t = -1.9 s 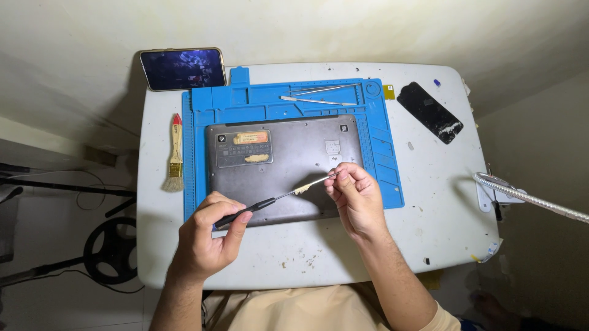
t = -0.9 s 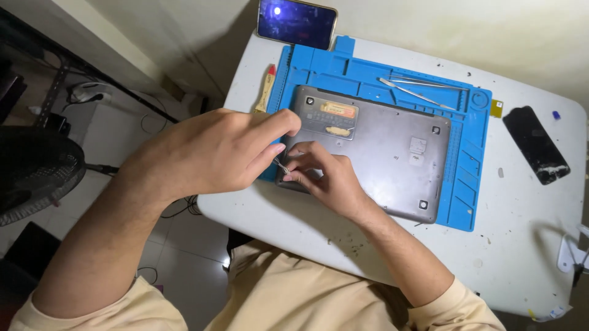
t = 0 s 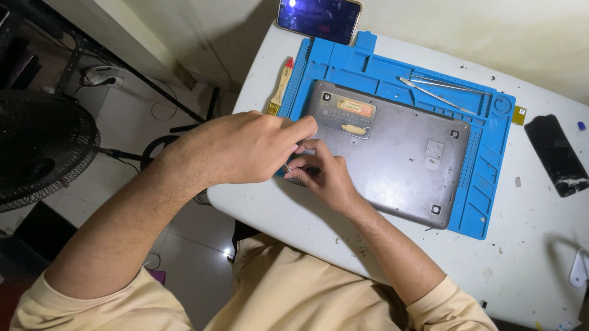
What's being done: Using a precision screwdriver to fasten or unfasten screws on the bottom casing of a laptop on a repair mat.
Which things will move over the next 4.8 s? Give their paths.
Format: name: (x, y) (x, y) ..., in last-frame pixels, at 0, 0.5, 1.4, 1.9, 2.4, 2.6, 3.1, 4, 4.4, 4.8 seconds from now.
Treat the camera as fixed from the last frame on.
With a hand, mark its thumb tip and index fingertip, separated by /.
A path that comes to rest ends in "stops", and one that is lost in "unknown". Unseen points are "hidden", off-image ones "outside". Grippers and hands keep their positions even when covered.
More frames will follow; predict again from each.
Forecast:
black precision screwdriver with taped shaft: (286, 166) hidden hidden hidden hidden hidden hidden (311, 167) (325, 172) (317, 165)
left hand: (284, 150)/(290, 144) (291, 172)/(306, 175) (296, 173)/(317, 170) (286, 170)/(304, 173) (297, 171)/(319, 173) (300, 171)/(325, 167) (296, 168)/(317, 176) (301, 163)/(310, 147) (314, 162)/(315, 151) (285, 163)/(278, 145)
right hand: (289, 172)/(300, 153) (302, 172)/(297, 176) (293, 176)/(298, 167) (293, 176)/(306, 151) (293, 177)/(302, 142) (296, 173)/(312, 145) (303, 172)/(309, 154) (347, 178)/(345, 170) (382, 179)/(373, 182) (403, 185)/(407, 185)

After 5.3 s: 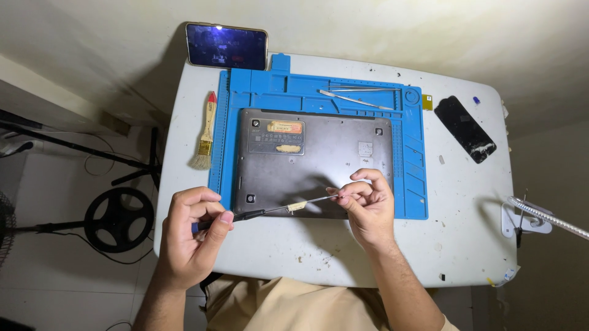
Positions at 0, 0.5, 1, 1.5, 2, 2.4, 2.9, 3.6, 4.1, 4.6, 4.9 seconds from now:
black precision screwdriver with taped shaft: (260, 212) (262, 216) (258, 213) (250, 222) (267, 211) hidden hidden hidden hidden hidden hidden
left hand: (226, 217)/(216, 200) (228, 221)/(217, 204) (224, 213)/(213, 199) (223, 232)/(213, 208) (254, 204)/(266, 192) (278, 196)/(287, 183) (278, 193)/(310, 170) (294, 210)/(313, 213) (315, 207)/(329, 216) (319, 210)/(333, 217) (309, 201)/(324, 203)
right hand: (340, 198)/(355, 179) (339, 197)/(355, 178) (333, 198)/(351, 180) (322, 209)/(338, 178) (282, 218)/(281, 215) (284, 211)/(285, 210) (282, 213)/(288, 208) (300, 212)/(295, 214) (299, 214)/(301, 202) (299, 216)/(295, 201) (297, 206)/(314, 181)

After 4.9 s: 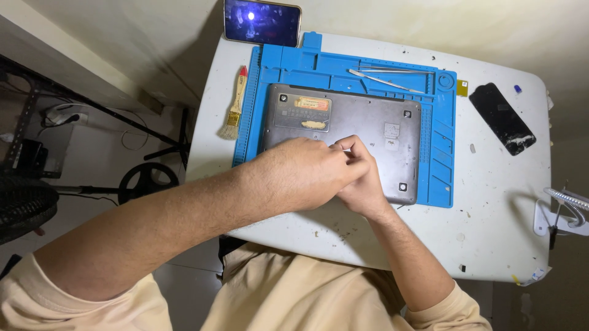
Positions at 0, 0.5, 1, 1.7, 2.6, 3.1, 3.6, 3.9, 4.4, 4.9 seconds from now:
black precision screwdriver with taped shaft: hidden hidden hidden hidden (305, 153) (290, 162) (308, 181) (311, 182) (313, 179) (311, 177)
left hand: (333, 167)/(347, 170) (331, 170)/(347, 173) (334, 167)/(350, 171) (328, 170)/(354, 175) (296, 137)/(297, 127) (254, 149)/(252, 144) (275, 166)/(271, 160) (279, 168)/(275, 161) (283, 175)/(273, 161) (281, 175)/(272, 162)
right hand: (320, 178)/(338, 154) (317, 176)/(337, 153) (324, 178)/(341, 157) (325, 177)/(339, 157) (348, 163)/(346, 162) (393, 168)/(408, 168) (394, 180)/(403, 154) (392, 181)/(401, 154) (390, 174)/(401, 155) (387, 169)/(394, 167)

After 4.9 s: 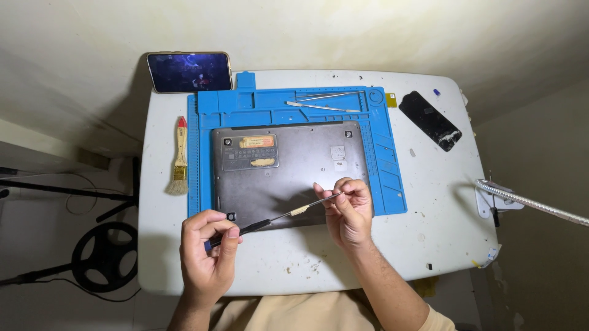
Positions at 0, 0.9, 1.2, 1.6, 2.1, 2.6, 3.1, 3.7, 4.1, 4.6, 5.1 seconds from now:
black precision screwdriver with taped shaft: (266, 222) (270, 207) (300, 201) hidden hidden hidden hidden hidden hidden hidden hidden
left hand: (232, 231)/(221, 220) (237, 215)/(230, 196) (287, 190)/(300, 186) (343, 190)/(359, 176) (341, 198)/(359, 180) (351, 192)/(377, 171) (366, 218)/(383, 226) (371, 214)/(380, 222) (359, 210)/(368, 217) stops
right hand: (338, 196)/(344, 192) (346, 200)/(352, 172) (327, 206)/(323, 199) (334, 216)/(333, 215) (333, 214)/(330, 217) (331, 215)/(331, 214) (354, 215)/(349, 225) (352, 214)/(353, 202) (342, 218)/(364, 197) (347, 213)/(369, 196) (342, 216)/(369, 198)

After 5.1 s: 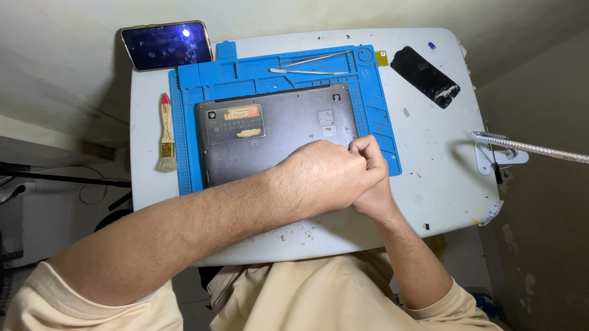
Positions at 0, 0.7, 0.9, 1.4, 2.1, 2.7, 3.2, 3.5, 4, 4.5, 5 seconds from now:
black precision screwdriver with taped shaft: hidden hidden hidden hidden hidden (281, 182) (248, 171) (265, 177) (267, 176) (274, 162) (344, 142)
left hand: (346, 172)/(353, 176) (346, 172)/(358, 181) (354, 174)/(367, 183) (355, 178)/(370, 189) (321, 180)/(337, 174) (262, 184)/(298, 175) (217, 183)/(203, 161) (235, 187)/(221, 165) (239, 186)/(224, 165) (251, 182)/(239, 163) (335, 137)/(363, 118)
right hand: (331, 179)/(358, 159) (345, 181)/(351, 158) (346, 181)/(363, 161) (347, 176)/(356, 159) (328, 186)/(336, 178) (314, 177)/(311, 174) (353, 141)/(353, 140) (342, 147)/(342, 150) (343, 148)/(343, 151) (367, 143)/(349, 136) (365, 160)/(377, 158)

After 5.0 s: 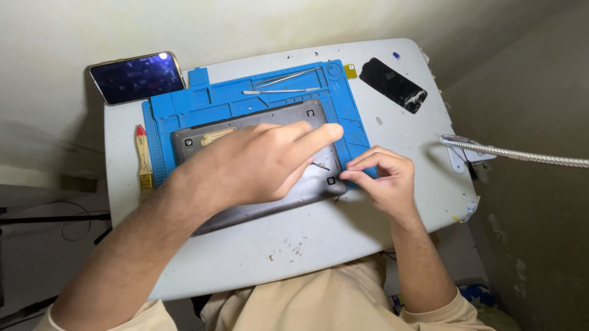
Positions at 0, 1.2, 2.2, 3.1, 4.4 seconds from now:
left hand: (303, 158)/(328, 139) (363, 166)/(404, 144) (385, 176)/(397, 177) (388, 173)/(397, 176) (384, 172)/(378, 180)
right hand: (340, 174)/(351, 171) (350, 181)/(350, 183) (356, 175)/(346, 175) (362, 171)/(359, 163) (362, 175)/(372, 156)

